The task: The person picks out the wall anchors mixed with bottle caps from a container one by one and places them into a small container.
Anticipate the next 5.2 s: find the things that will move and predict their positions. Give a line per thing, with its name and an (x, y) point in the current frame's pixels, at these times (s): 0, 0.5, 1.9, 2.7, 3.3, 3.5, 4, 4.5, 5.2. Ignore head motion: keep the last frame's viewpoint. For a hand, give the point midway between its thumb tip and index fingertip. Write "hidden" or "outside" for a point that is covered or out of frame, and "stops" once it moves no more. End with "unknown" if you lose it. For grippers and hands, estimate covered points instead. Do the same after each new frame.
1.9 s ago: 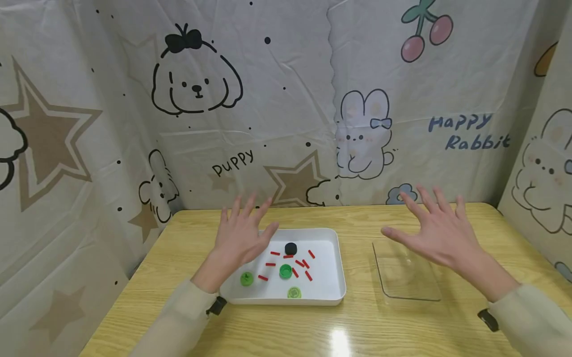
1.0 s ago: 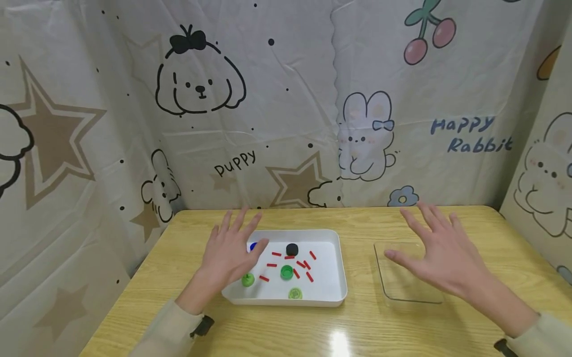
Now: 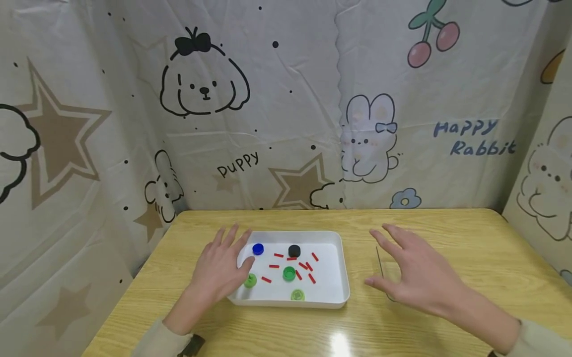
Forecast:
left hand: (252, 241) (244, 248) (240, 257) stops
right hand: (364, 251) (342, 255) (317, 255) (318, 252) (313, 254) stops

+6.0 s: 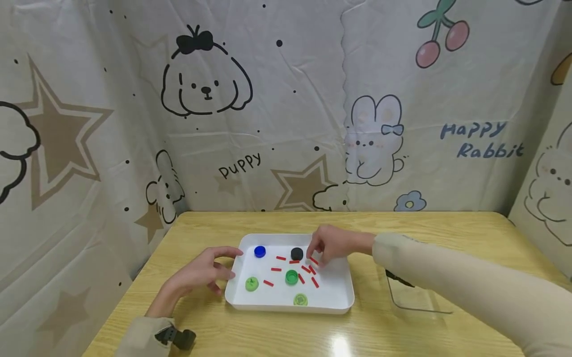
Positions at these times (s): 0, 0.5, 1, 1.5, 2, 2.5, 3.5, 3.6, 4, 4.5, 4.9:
red wall anchor: (315, 261) (317, 253) (326, 250) (342, 246) (365, 245) (386, 248) (398, 257) (398, 259) (399, 262) (397, 265) (392, 275)
right hand: (313, 259) (316, 254) (324, 252) (339, 247) (361, 244) (381, 246) (393, 256) (393, 256) (394, 261) stops

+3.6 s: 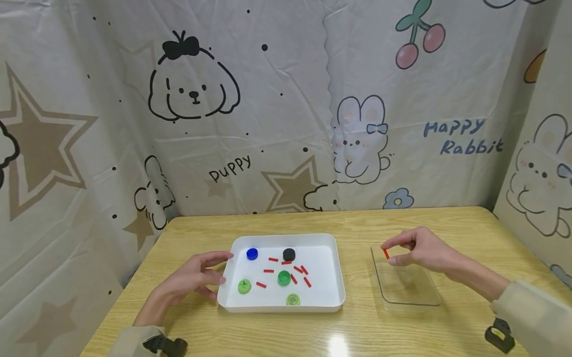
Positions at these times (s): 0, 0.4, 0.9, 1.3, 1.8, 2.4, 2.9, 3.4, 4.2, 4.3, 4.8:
red wall anchor: (386, 254) (387, 257) (385, 260) (380, 270) stops
right hand: (381, 252) (382, 256) (382, 259) (381, 257) (367, 254) (347, 252) (332, 254) (319, 252) (309, 259) stops

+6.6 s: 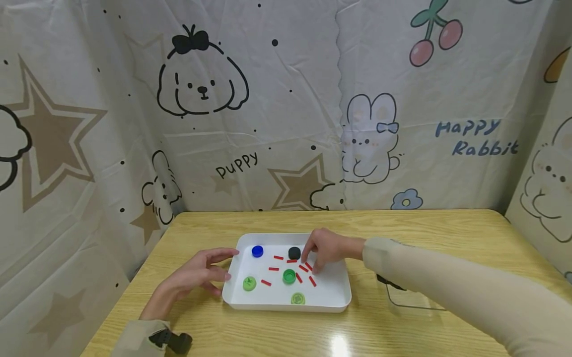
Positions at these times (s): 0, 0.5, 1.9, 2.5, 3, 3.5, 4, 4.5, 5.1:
red wall anchor: (309, 266) (309, 266) (311, 258) (319, 252) (333, 246) (348, 246) (370, 246) (393, 251) (398, 258)
right hand: (307, 265) (308, 265) (310, 258) (317, 252) (331, 247) (345, 246) (366, 244) (387, 248) (392, 256)

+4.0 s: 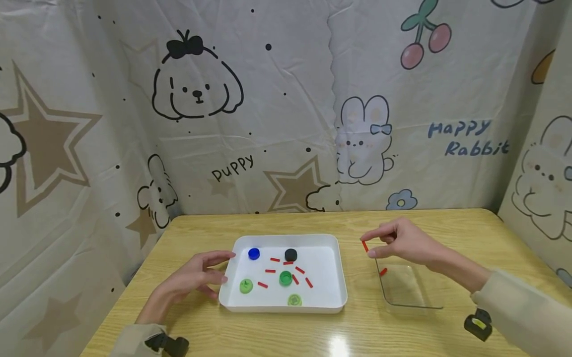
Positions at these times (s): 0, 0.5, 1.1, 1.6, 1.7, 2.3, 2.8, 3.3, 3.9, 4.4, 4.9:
red wall anchor: (365, 246) (387, 250) (392, 257) (393, 259) (393, 259) (391, 271) (391, 271) (391, 271) (391, 271) (391, 271) hidden
right hand: (361, 245) (382, 248) (387, 256) (388, 258) (388, 258) (389, 259) (376, 256) (353, 257) (329, 265) (317, 269) (311, 277)

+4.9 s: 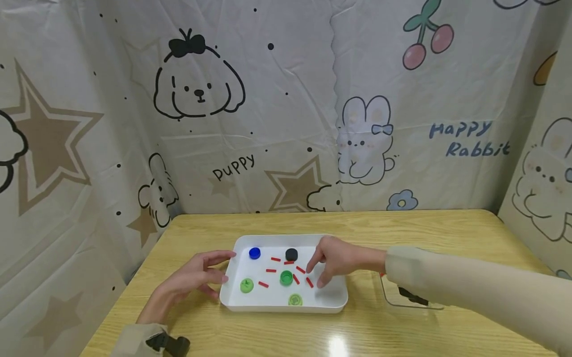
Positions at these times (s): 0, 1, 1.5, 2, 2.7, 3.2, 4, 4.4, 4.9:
red wall anchor: (309, 283) (310, 283) (307, 281) (308, 281) (306, 280) (305, 280) (304, 270) (312, 261) (325, 256)
right hand: (312, 276) (308, 282) (306, 279) (306, 277) (304, 279) (304, 279) (304, 271) (310, 263) (322, 256)

